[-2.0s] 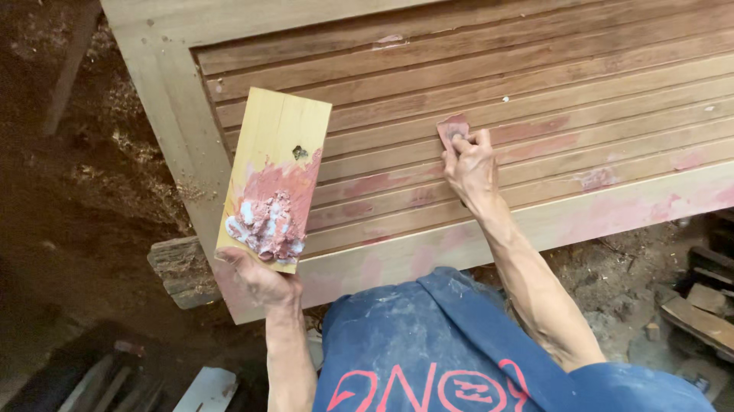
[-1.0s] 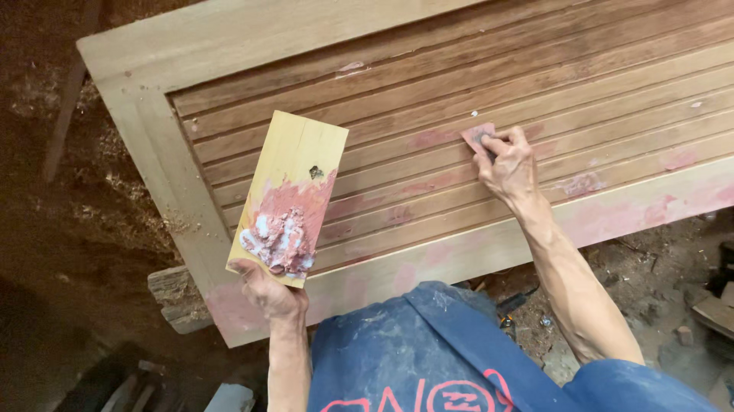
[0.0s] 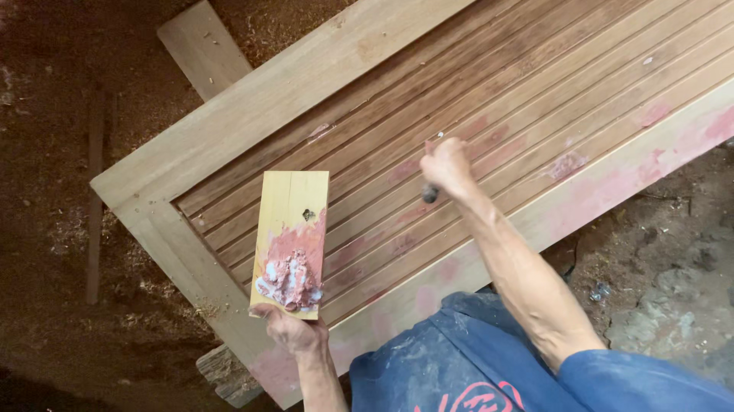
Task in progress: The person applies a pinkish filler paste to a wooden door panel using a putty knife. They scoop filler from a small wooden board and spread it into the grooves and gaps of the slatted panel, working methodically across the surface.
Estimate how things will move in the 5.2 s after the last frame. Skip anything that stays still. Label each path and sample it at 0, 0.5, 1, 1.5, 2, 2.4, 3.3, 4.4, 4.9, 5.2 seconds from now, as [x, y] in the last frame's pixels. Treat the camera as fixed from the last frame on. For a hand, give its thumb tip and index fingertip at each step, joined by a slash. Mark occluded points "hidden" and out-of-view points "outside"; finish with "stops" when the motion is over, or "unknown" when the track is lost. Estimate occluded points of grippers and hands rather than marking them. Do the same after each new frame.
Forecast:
small wooden board with pink filler: [290, 243] [289, 245] [296, 249] [278, 250] [248, 306] [260, 284] [236, 330] [227, 328] [231, 331] [231, 324]
putty knife with dark handle: [430, 172] [463, 154] [497, 135] [406, 187] [464, 147] [510, 82] [295, 256] [277, 218] [264, 214] [309, 216]
left hand: [248, 311]/[264, 272] [245, 314]/[262, 272] [252, 318]/[269, 277] [241, 326]/[256, 278] [229, 386]/[242, 343] [226, 362]/[243, 313] [222, 408]/[238, 360] [218, 407]/[236, 360] [224, 406]/[241, 360] [220, 401]/[236, 355]
right hand: [427, 155]/[435, 163] [455, 153]/[451, 136] [485, 118]/[488, 123] [400, 169]/[409, 173] [447, 136]/[448, 130] [500, 78]/[500, 78] [290, 257]/[277, 239] [287, 229]/[273, 238] [267, 237]/[260, 237] [295, 235]/[296, 227]

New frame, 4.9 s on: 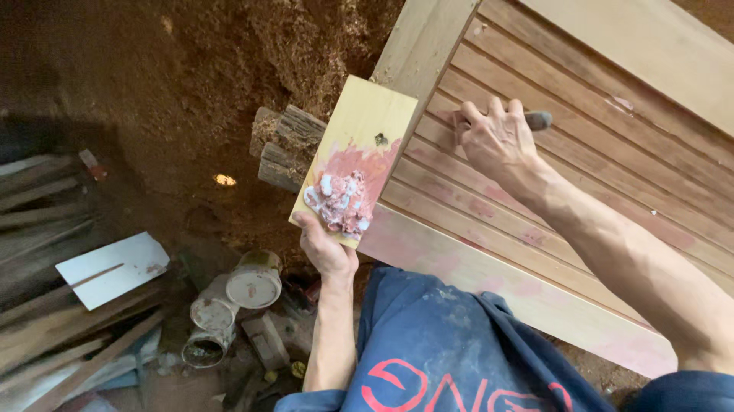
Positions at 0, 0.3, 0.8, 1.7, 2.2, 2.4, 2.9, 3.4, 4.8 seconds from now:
small wooden board with pink filler: [354, 160] [365, 157] [380, 139] [338, 172] [414, 145] [473, 155] [531, 182] [537, 190] [406, 131]
putty knife with dark handle: [499, 122] [515, 172] [543, 243] [492, 113] [507, 216] [541, 226] [553, 252] [543, 257] [559, 149]
left hand: [294, 212]/[315, 182] [299, 207]/[322, 176] [308, 185]/[331, 151] [278, 227]/[299, 188] [346, 181]/[368, 145] [405, 177]/[426, 146] [457, 189]/[467, 171] [470, 194]/[479, 185] [340, 157]/[365, 138]
right hand: [470, 138]/[457, 125] [485, 167]/[486, 159] [550, 229]/[545, 216] [483, 99]/[482, 92] [507, 212]/[496, 199] [533, 237]/[539, 209] [548, 269]/[541, 243] [547, 292]/[533, 261] [556, 131]/[561, 127]

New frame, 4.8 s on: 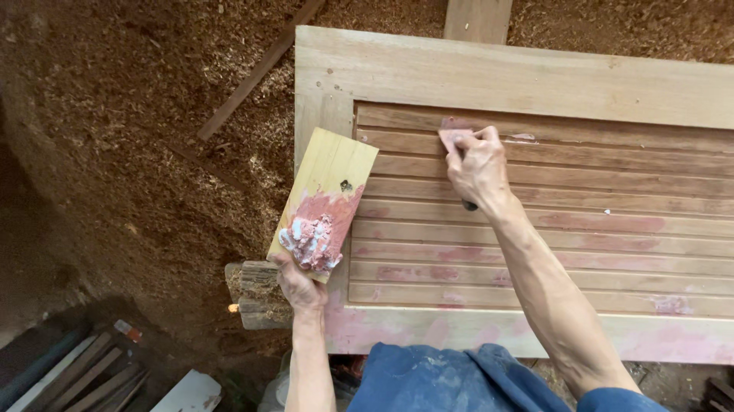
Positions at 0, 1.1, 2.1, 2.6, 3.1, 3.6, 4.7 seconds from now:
small wooden board with pink filler: [323, 204] [317, 212] [328, 207] [328, 206] [332, 212] [336, 209] [384, 209]
putty knife with dark handle: [461, 158] [423, 154] [562, 160] [536, 165] [449, 142] [485, 203] [579, 171]
left hand: [270, 256]/[295, 222] [268, 269]/[286, 232] [272, 256]/[295, 224] [314, 247]/[306, 231] [275, 265]/[300, 230] [286, 267]/[300, 224] [362, 265]/[358, 247]
right hand: [450, 145]/[454, 139] [410, 148]/[409, 137] [561, 160]/[560, 138] [534, 141]/[537, 143] [454, 124]/[452, 137] [482, 188]/[467, 173] [567, 188]/[556, 171]

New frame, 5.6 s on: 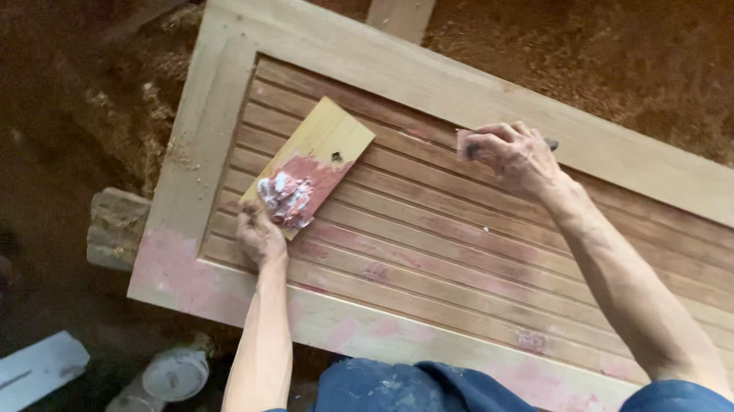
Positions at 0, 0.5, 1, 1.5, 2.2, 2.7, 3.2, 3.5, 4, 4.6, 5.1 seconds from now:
small wooden board with pink filler: [307, 167] [300, 158] [303, 155] [306, 154] [302, 146] [312, 157] [312, 155] [314, 154] [315, 150] [317, 153] [341, 150]
putty knife with dark handle: [499, 145] [441, 90] [459, 89] [445, 90] [473, 140] [451, 92] [473, 91] [453, 97] [556, 133] [539, 112] [488, 127]
left hand: [252, 203]/[264, 212] [244, 192]/[259, 211] [247, 190]/[262, 207] [248, 187]/[262, 203] [245, 182]/[259, 195] [251, 192]/[265, 206] [251, 189]/[266, 204] [253, 187]/[267, 201] [258, 181]/[266, 192] [259, 190]/[267, 201] [287, 182]/[296, 191]
right hand: [483, 160]/[472, 143] [445, 112]/[411, 116] [449, 112]/[430, 111] [426, 117]/[423, 111] [469, 149]/[458, 128] [456, 108]/[424, 117] [457, 112]/[436, 109] [438, 113]/[430, 116] [548, 146]/[515, 128] [526, 135]/[504, 132] [480, 135]/[476, 121]

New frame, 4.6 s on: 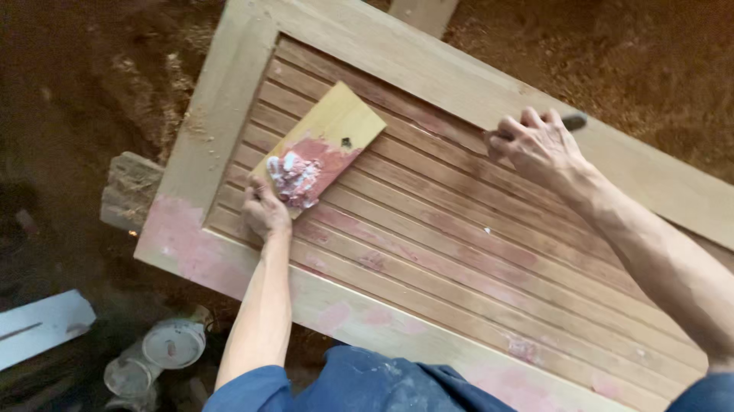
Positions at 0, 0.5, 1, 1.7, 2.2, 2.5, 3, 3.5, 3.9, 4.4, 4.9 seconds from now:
small wooden board with pink filler: [319, 150] [342, 149] [346, 162] [357, 167] [364, 161] stops
putty knife with dark handle: [530, 134] [480, 142] [378, 182] [393, 156] [298, 21] [314, 38] [293, 44] [293, 28] [310, 19] [332, 25] [319, 38]
left hand: [258, 176]/[266, 189] [286, 172]/[294, 184] [289, 166]/[304, 169] [314, 163]/[315, 170] [318, 161]/[314, 165] [316, 159]/[313, 161] [321, 160]/[317, 167] [321, 161]/[315, 166] stops
right hand: [516, 155]/[496, 150] [471, 149]/[469, 136] [378, 197]/[364, 182] [388, 167]/[380, 151] [302, 37]/[278, 10] [299, 33]/[306, 29] [280, 42]/[287, 39] [279, 28]/[283, 26] [316, 18]/[305, 26] [345, 33]/[326, 32] [309, 41]/[317, 39]

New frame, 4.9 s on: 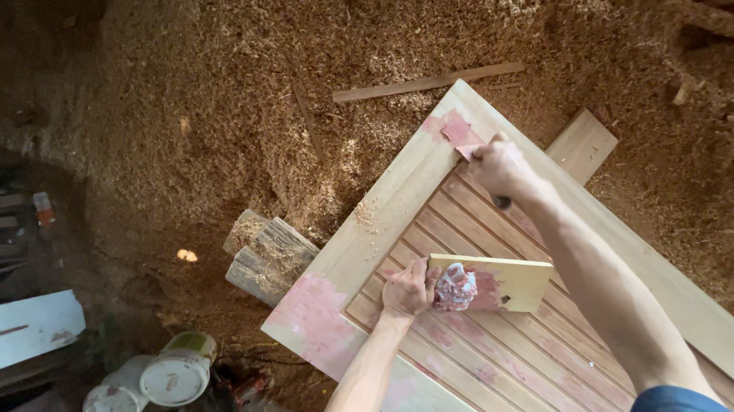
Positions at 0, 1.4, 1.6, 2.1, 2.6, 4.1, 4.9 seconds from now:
small wooden board with pink filler: [487, 284] [484, 285] [487, 290] [470, 275] [444, 295] [462, 297] [479, 316]
putty knife with dark handle: [476, 160] [507, 173] [511, 166] [580, 342] outside outside [624, 302]
left hand: [436, 266]/[426, 261] [433, 265]/[425, 258] [434, 268]/[429, 261] [428, 250]/[416, 249] [396, 316]/[400, 304] [414, 333]/[409, 327] [429, 350]/[425, 348]
right hand: [468, 161]/[470, 158] [522, 184]/[498, 177] [505, 178]/[498, 168] [579, 329]/[580, 307] outside/[621, 410] outside/[637, 401] [615, 326]/[587, 314]

